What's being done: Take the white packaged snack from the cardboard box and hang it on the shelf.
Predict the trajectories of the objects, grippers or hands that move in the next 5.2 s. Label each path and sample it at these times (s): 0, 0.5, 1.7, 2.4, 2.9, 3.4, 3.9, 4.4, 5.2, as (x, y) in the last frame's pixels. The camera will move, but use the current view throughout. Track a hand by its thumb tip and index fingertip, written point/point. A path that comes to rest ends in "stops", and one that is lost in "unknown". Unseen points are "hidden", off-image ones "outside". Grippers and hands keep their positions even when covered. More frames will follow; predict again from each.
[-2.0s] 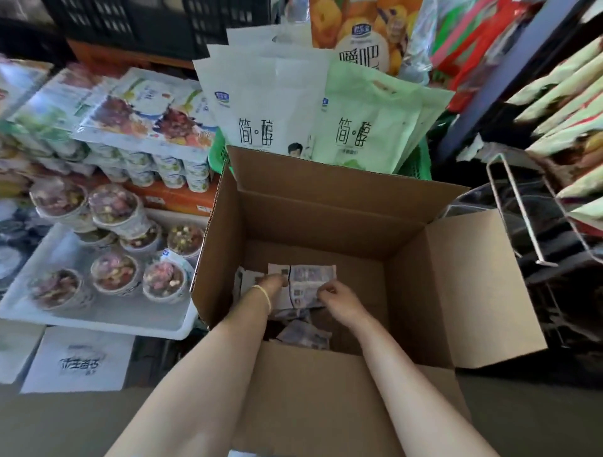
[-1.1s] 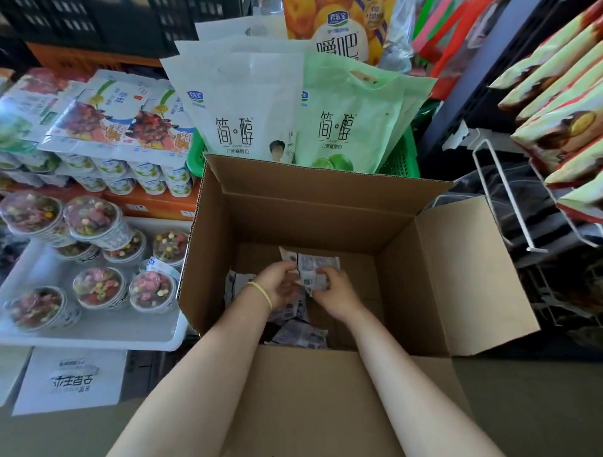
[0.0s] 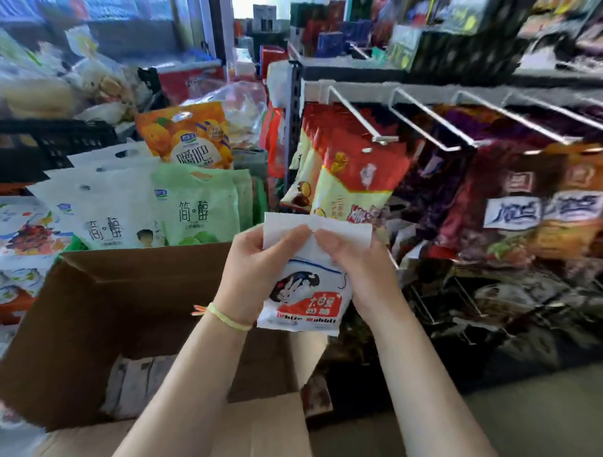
white White Rabbit candy bag: (311, 275) (438, 258) (435, 200) (431, 203) (424, 201) stops
white White Rabbit candy bag: hidden hidden hidden hidden hidden hidden (194, 429) (182, 404) (189, 343)
left hand: (310, 228)/(308, 235) (441, 208)/(449, 212) (437, 146)/(445, 164) (429, 152)/(438, 167) (379, 216)/(381, 211) (176, 346)/(181, 347) (165, 402)/(155, 405) (167, 379)/(165, 384) (181, 323)/(182, 321)
right hand: (317, 233)/(316, 228) (458, 217)/(466, 206) (465, 147)/(454, 152) (453, 148)/(444, 157) (415, 224)/(406, 228) (204, 354)/(203, 357) (176, 419)/(197, 420) (184, 400)/(179, 392) (151, 326)/(167, 318)

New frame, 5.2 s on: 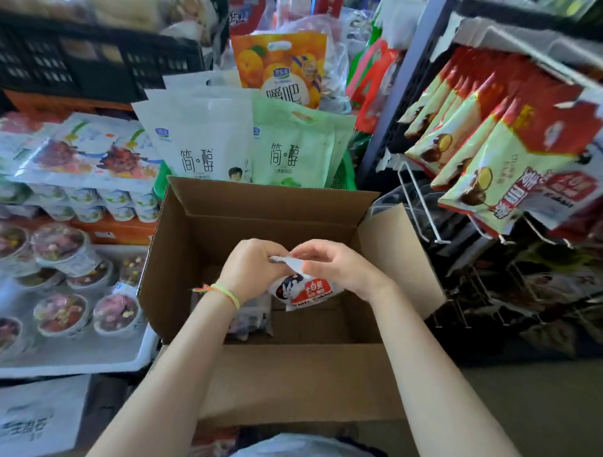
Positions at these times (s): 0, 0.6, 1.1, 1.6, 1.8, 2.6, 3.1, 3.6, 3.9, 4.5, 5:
white White Rabbit candy bag: (305, 285) (430, 227) (579, 232) outside outside (589, 178) outside outside stops
white White Rabbit candy bag: (247, 317) (247, 317) (247, 317) (247, 317) (247, 317) (247, 317) (247, 317) (247, 317) (247, 317) (239, 310) (233, 291)
left hand: (294, 265)/(294, 263) (453, 183)/(441, 179) outside outside outside outside outside (347, 242)/(353, 241) (251, 290)/(254, 292) (234, 295)/(234, 301) (237, 290)/(235, 299)
right hand: (290, 263)/(288, 258) (466, 193)/(471, 173) outside outside outside outside outside (419, 249)/(414, 261) (284, 292)/(282, 295) (252, 301)/(259, 309) (239, 295)/(237, 296)

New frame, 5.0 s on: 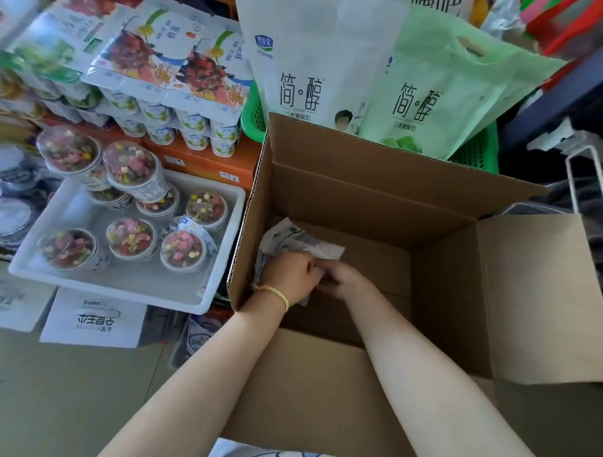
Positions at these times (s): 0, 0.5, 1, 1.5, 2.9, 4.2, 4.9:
white White Rabbit candy bag: (301, 254) (344, 227) outside outside outside hidden hidden
white White Rabbit candy bag: (279, 276) (279, 276) (279, 276) (279, 276) (279, 276) (279, 276) (306, 272)
left hand: (314, 263)/(309, 271) (347, 221)/(340, 214) outside outside outside (331, 279)/(329, 281) (305, 284)/(296, 249)
right hand: (310, 264)/(308, 264) (377, 253)/(368, 239) (558, 276)/(594, 196) outside outside (371, 296)/(367, 292) (299, 278)/(294, 287)

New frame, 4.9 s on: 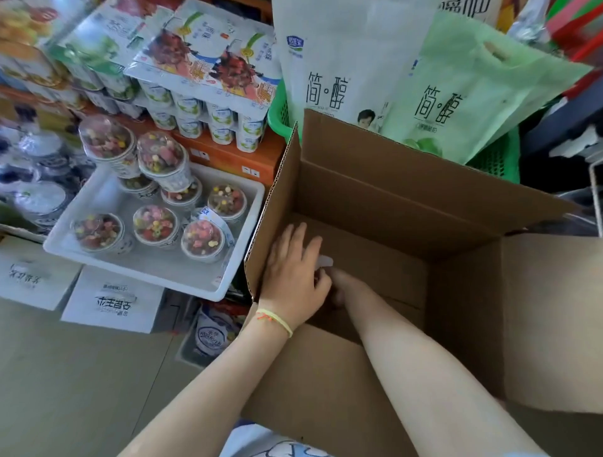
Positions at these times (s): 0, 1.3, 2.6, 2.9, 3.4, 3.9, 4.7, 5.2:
white White Rabbit candy bag: (320, 268) outside outside outside outside outside outside outside
left hand: (320, 276)/(313, 242) outside outside outside outside outside outside outside
right hand: (313, 273)/(307, 282) outside outside outside outside outside outside outside

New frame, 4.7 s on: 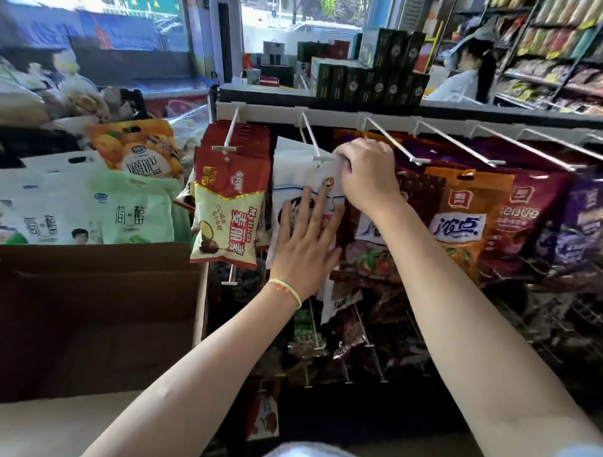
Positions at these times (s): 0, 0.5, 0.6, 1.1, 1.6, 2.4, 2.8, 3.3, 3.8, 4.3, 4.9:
left hand: (337, 245)/(336, 203) (333, 244)/(335, 203) (333, 244)/(334, 203) (334, 232)/(335, 200) (333, 225)/(335, 188) (332, 227)/(333, 189) (332, 223)/(331, 188) (301, 249)/(292, 253) (303, 232)/(305, 230) (309, 243)/(313, 258) (294, 169)/(300, 149)
right hand: (348, 162)/(335, 160) (319, 151)/(312, 147) (318, 152)/(311, 145) (328, 147)/(311, 147) (333, 154)/(332, 155) (327, 139)/(331, 142) (327, 156)/(330, 151) (331, 213)/(332, 201) (293, 179)/(313, 131) (307, 178)/(304, 161) (317, 176)/(306, 166)

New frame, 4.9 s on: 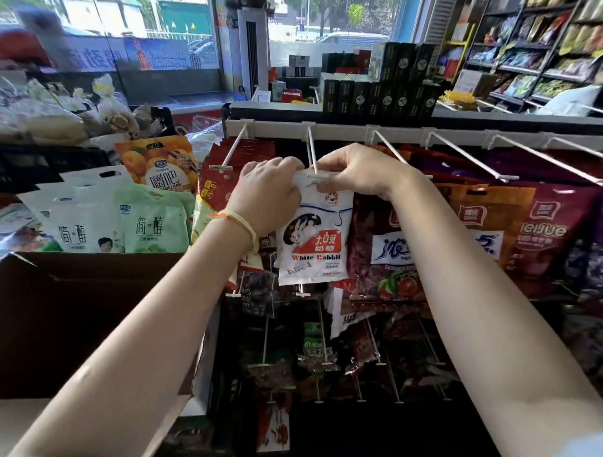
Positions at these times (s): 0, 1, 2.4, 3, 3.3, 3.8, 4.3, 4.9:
left hand: (292, 185)/(300, 165) (288, 225)/(288, 201) (276, 278)/(282, 281) (286, 280)/(294, 278) (316, 282)/(324, 288) (401, 257)/(407, 232) (419, 251)/(415, 211) (416, 247)/(415, 213)
right hand: (316, 192)/(305, 181) (355, 188)/(351, 177) (329, 282)/(325, 283) (326, 270)/(331, 259) (367, 247)/(365, 239) (404, 264)/(397, 239) (432, 211)/(425, 178) (401, 165)/(394, 162)

